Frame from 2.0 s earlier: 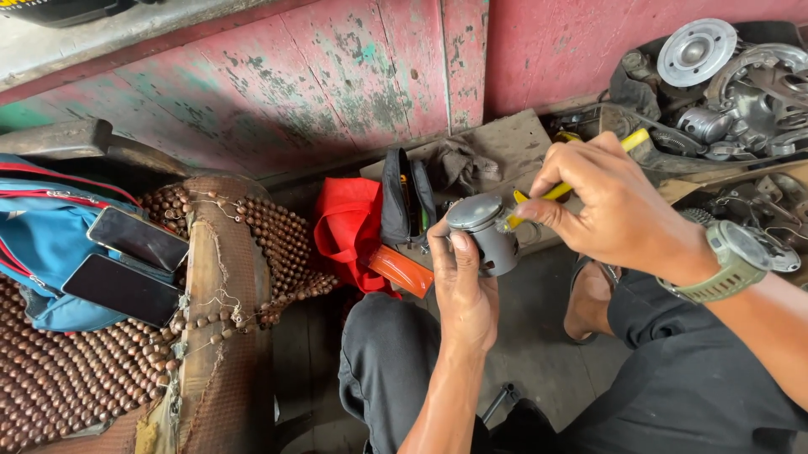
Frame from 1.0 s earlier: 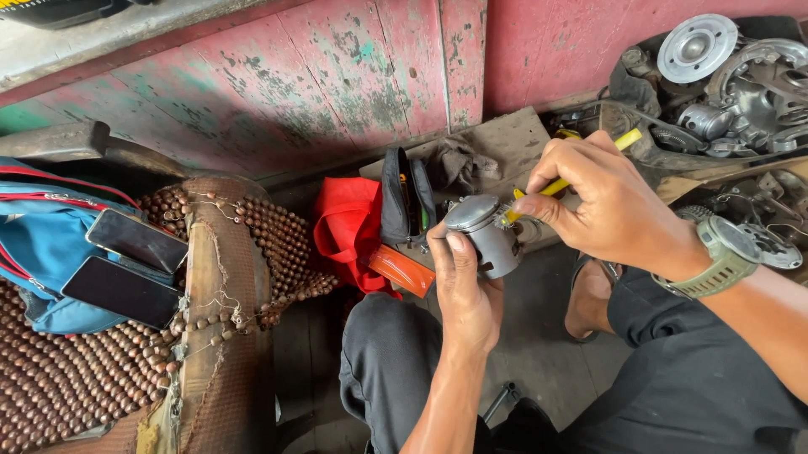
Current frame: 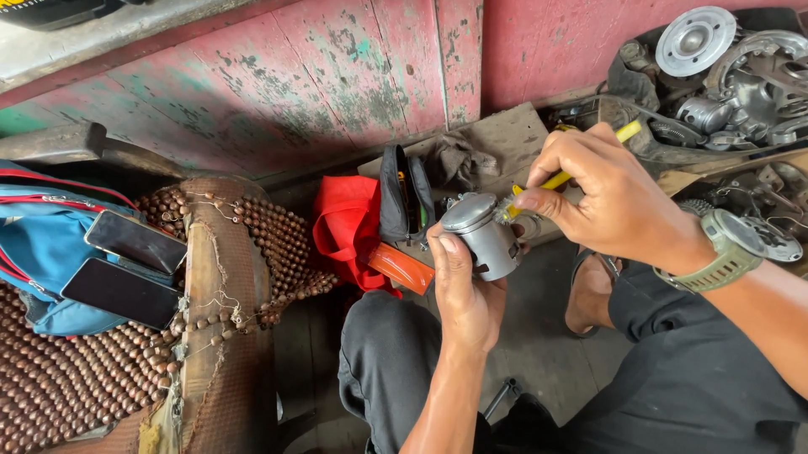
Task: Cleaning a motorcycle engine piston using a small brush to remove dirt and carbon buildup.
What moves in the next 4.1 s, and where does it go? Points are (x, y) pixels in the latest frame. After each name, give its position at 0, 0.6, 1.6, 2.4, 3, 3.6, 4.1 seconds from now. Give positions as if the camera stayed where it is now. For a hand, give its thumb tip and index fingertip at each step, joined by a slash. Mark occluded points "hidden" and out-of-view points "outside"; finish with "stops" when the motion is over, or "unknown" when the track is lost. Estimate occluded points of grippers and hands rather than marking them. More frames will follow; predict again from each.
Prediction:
small yellow wire brush: (571, 170) (575, 172) (577, 172) (580, 169) (596, 158) (581, 169) (586, 167)
left hand: (445, 236)/(468, 215) (492, 247)/(456, 215) (504, 246)/(454, 218) (502, 248)/(455, 219) (496, 249)/(454, 216) (504, 252)/(459, 214) (504, 248)/(445, 219)
right hand: (518, 202)/(537, 188) (516, 207)/(538, 190) (514, 209)/(545, 186) (519, 201)/(551, 183) (520, 197)/(562, 179) (536, 197)/(545, 181) (536, 189)/(554, 189)

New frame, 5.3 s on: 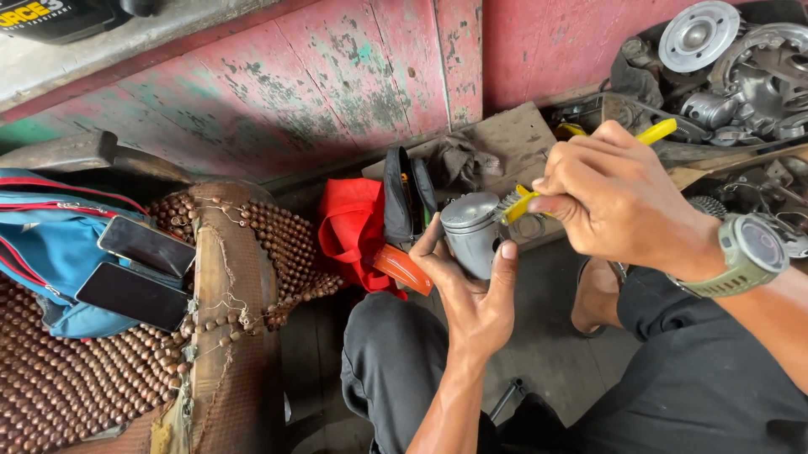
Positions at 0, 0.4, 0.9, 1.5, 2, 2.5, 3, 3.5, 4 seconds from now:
small yellow wire brush: (587, 172) (609, 158) (586, 173) (590, 174) (583, 184) (583, 184) (591, 172) (591, 170) (577, 191)
left hand: (507, 248)/(447, 224) (514, 252)/(456, 221) (510, 253)/(453, 218) (511, 250)/(452, 222) (525, 252)/(460, 221) (515, 253)/(460, 218) (519, 255)/(456, 220) (512, 249)/(449, 222) (520, 247)/(458, 218)
right hand: (528, 194)/(558, 194) (576, 172)/(592, 166) (544, 202)/(554, 193) (531, 200)/(560, 197) (542, 209)/(554, 201) (552, 206)/(554, 205) (545, 194)/(562, 189) (534, 190)/(571, 195) (520, 213)/(540, 216)

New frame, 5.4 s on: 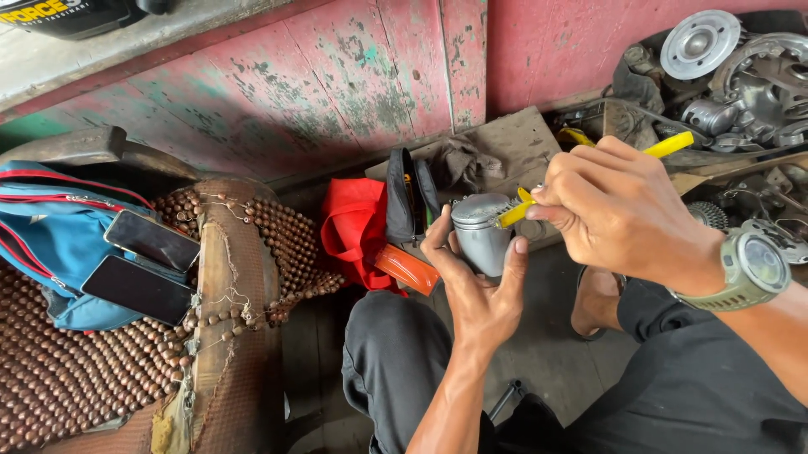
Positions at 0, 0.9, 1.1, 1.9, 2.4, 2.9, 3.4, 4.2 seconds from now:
small yellow wire brush: (592, 180) (614, 162) (597, 168) (556, 184) (561, 186) (563, 189) (563, 197) (576, 191)
left hand: (519, 245)/(453, 215) (525, 249)/(461, 212) (525, 247)/(462, 211) (511, 243)/(446, 194) stops
right hand: (525, 201)/(567, 208) (590, 171)/(596, 159) (568, 188)/(565, 171) (537, 200)/(552, 194) (536, 205)/(557, 201) (533, 208)/(556, 206) (530, 219)/(559, 219) (535, 212)/(563, 214)

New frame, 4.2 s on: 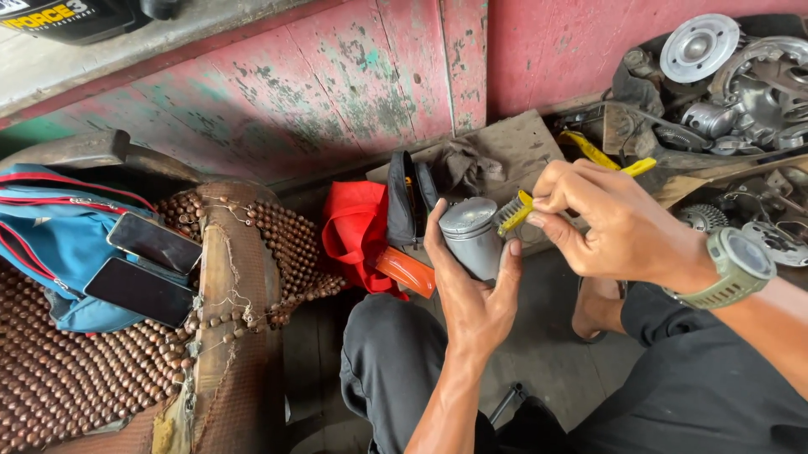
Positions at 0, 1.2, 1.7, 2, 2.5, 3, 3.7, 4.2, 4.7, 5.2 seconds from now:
silver engine piston: (473, 236) (479, 236) (491, 241) (493, 245) (492, 244) (479, 233) stops
small yellow wire brush: (573, 194) (571, 202) (601, 162) (595, 162) (596, 164) (570, 187) (569, 191) (568, 198) (571, 192) (568, 203)
left hand: (514, 244)/(443, 204) (517, 247)/(447, 203) (526, 257)/(468, 200) (519, 264)/(479, 198) (518, 264)/(477, 198) (514, 243)/(455, 201) (514, 246)/(452, 203) (520, 246)/(455, 204) stops
right hand: (533, 215)/(560, 217) (529, 227)/(554, 229) (582, 166)/(596, 159) (579, 169)/(588, 159) (582, 169)/(592, 158) (536, 209)/(550, 199) (534, 212)/(555, 211) (535, 220)/(551, 216) (539, 213)/(554, 210) (534, 228)/(553, 223)

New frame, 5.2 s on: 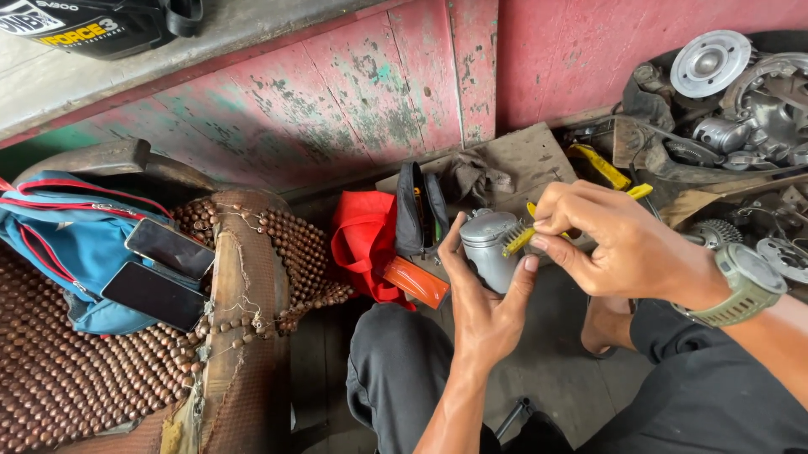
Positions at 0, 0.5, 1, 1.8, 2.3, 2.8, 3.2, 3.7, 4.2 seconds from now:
silver engine piston: (492, 248) (491, 251) (493, 251) (472, 240) (454, 192) (444, 203) (445, 199) (446, 191) (438, 188)
small yellow wire brush: (576, 218) (582, 212) (573, 222) (552, 210) (535, 166) (513, 181) (524, 178) (523, 171) (519, 172)
left hand: (530, 262)/(464, 219) (529, 261)/(461, 219) (531, 262)/(463, 220) (506, 252)/(440, 210) (483, 208)/(437, 155) (474, 217)/(430, 166) (467, 218)/(431, 165) (467, 210)/(431, 157) (460, 212)/(421, 151)
right hand: (542, 242)/(560, 238) (545, 232)/(565, 230) (534, 247)/(563, 244) (515, 229)/(542, 228) (505, 179)/(523, 177) (488, 184)/(503, 181) (500, 193)/(520, 193) (496, 189)/(512, 187) (499, 185)/(517, 179)

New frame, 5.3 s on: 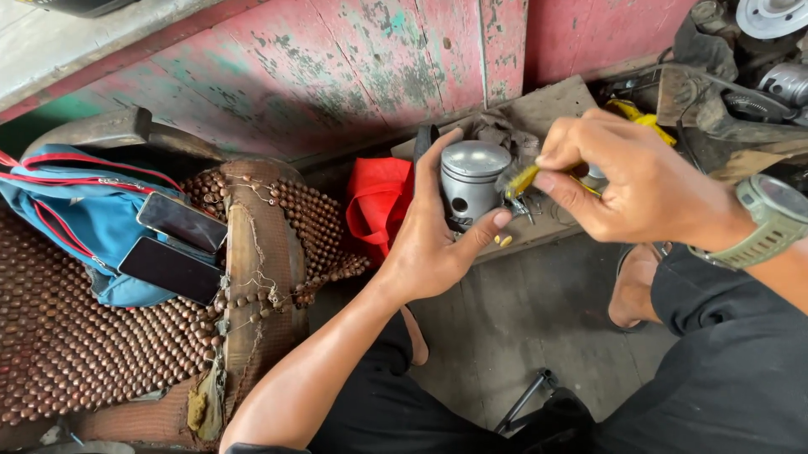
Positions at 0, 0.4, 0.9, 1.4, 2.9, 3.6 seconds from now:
small yellow wire brush: (578, 154) (589, 137) (606, 131) (582, 164) (596, 161) (604, 156)
left hand: (502, 213)/(458, 133) (501, 208)/(462, 134) (503, 210)/(469, 137) (512, 216)/(485, 149) (508, 221)/(486, 148) (511, 214)/(489, 143)
right hand: (546, 184)/(560, 172) (550, 167)/(563, 160) (562, 148)/(567, 142) (550, 185)/(542, 163) (550, 194)/(555, 188) (553, 189)/(557, 178)

